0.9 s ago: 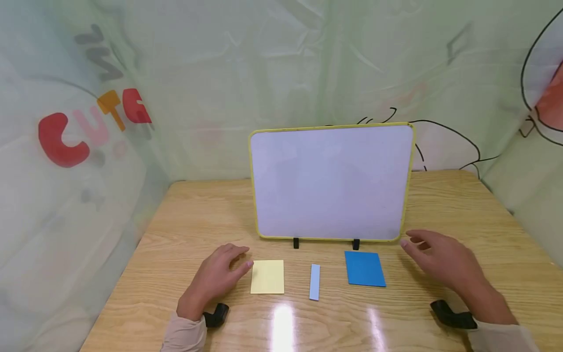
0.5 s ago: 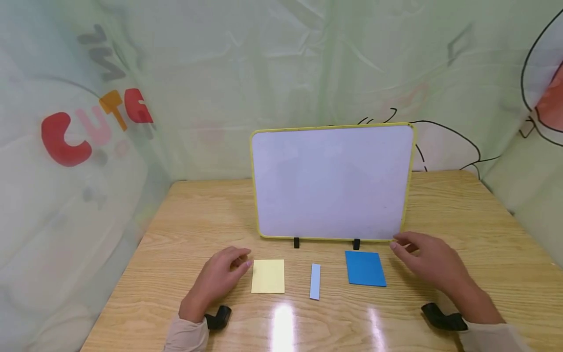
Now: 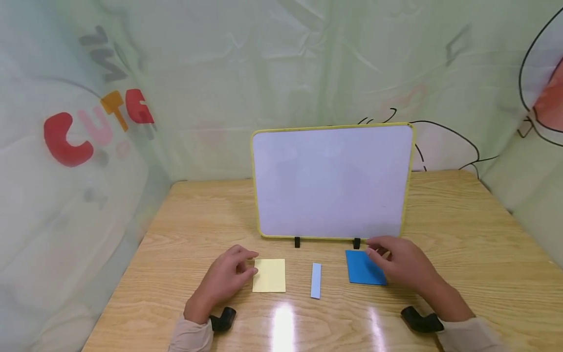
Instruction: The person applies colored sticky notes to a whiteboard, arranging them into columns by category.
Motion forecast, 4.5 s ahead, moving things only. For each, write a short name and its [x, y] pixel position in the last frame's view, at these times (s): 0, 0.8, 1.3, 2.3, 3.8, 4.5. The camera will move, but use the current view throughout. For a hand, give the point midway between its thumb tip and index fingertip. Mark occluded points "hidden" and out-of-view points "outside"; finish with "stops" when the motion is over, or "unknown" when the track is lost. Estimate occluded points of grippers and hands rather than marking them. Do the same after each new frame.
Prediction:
yellow sticky note: [269, 276] [269, 276] [269, 276] [274, 265] [271, 257] [271, 257]
left hand: [271, 263] [279, 279] [280, 277] [278, 269] [272, 269] [277, 272]
right hand: [377, 248] [321, 261] [300, 269] [295, 268] [296, 258] [290, 255]

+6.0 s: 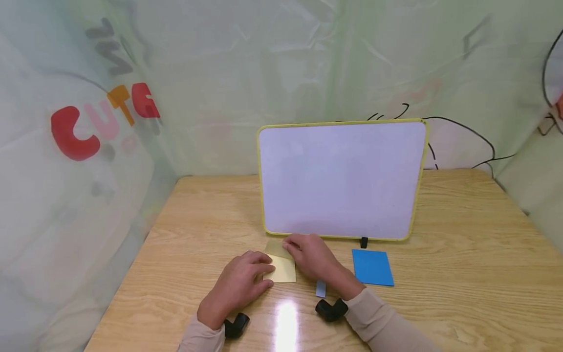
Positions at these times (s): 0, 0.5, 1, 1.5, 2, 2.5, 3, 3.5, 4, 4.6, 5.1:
yellow sticky note: [278, 249] [280, 248] [283, 244] [287, 238] [290, 235] [292, 233] [293, 230] [293, 216] [287, 194] [282, 174] [279, 166]
left hand: [287, 275] [287, 274] [287, 274] [286, 274] [287, 275] [286, 275] [287, 270] [284, 245] [281, 220] [277, 196] [280, 176]
right hand: [296, 246] [298, 245] [303, 242] [307, 236] [310, 234] [312, 232] [313, 229] [315, 216] [309, 196] [305, 176] [302, 172]

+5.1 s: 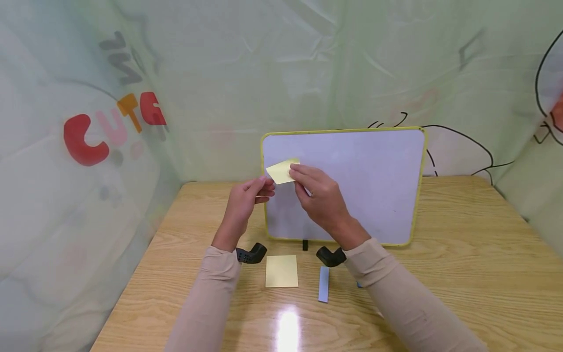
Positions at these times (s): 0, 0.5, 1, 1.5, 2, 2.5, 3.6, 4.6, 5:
yellow sticky note: [282, 171] [282, 165] [282, 159] [281, 158] [281, 159] [281, 160] [274, 158] [282, 160] [273, 157]
left hand: [283, 181] [285, 174] [285, 166] [285, 165] [286, 163] [283, 155] [281, 159] stops
right hand: [305, 177] [304, 172] [299, 168] [300, 167] [301, 168] [302, 171] [289, 163] [306, 162] [292, 163]

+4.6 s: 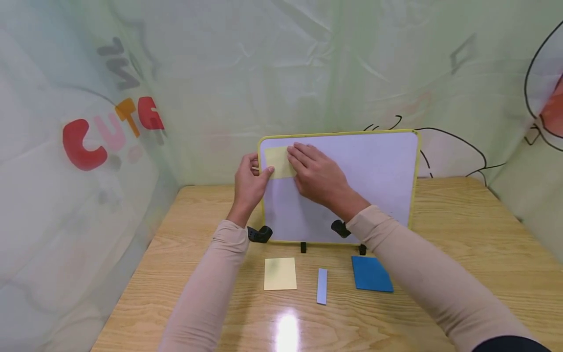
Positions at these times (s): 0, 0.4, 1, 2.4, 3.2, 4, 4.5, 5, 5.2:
left hand: [280, 162] [282, 163] [285, 171] [274, 180] [278, 222] [282, 246] [282, 258] [280, 264] [279, 265]
right hand: [303, 164] [290, 165] [287, 166] [304, 176] [306, 210] [301, 251] [298, 268] [297, 278] [298, 278]

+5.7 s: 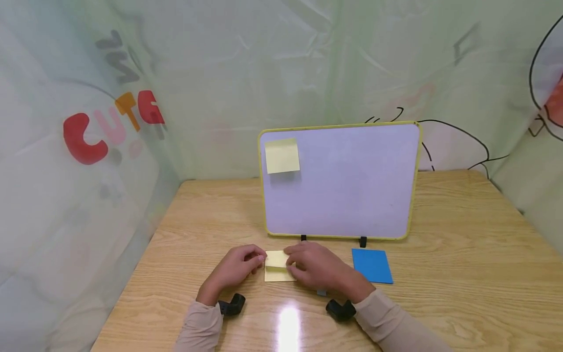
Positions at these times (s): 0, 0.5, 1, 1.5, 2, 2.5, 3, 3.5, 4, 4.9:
yellow sticky note: [277, 261] [278, 259] [279, 256] [279, 255] [275, 252] [276, 251] [277, 249] [280, 246] [282, 244] [285, 236]
left hand: [278, 258] [282, 260] [279, 259] [282, 264] [282, 265] [283, 265] [284, 265] [284, 265] [286, 265] [289, 268]
right hand: [301, 267] [301, 260] [299, 258] [299, 254] [296, 254] [295, 250] [295, 248] [298, 245] [300, 244] [304, 235]

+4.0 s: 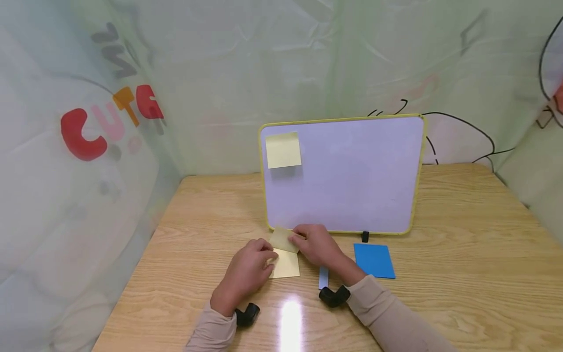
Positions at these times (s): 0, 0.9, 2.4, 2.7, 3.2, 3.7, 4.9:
yellow sticky note: [283, 240] [286, 232] [289, 198] [287, 191] [281, 183] stops
left hand: [288, 260] [291, 264] [296, 265] [296, 265] [296, 264] [296, 263] [275, 182]
right hand: [302, 240] [306, 231] [312, 200] [309, 195] [302, 188] stops

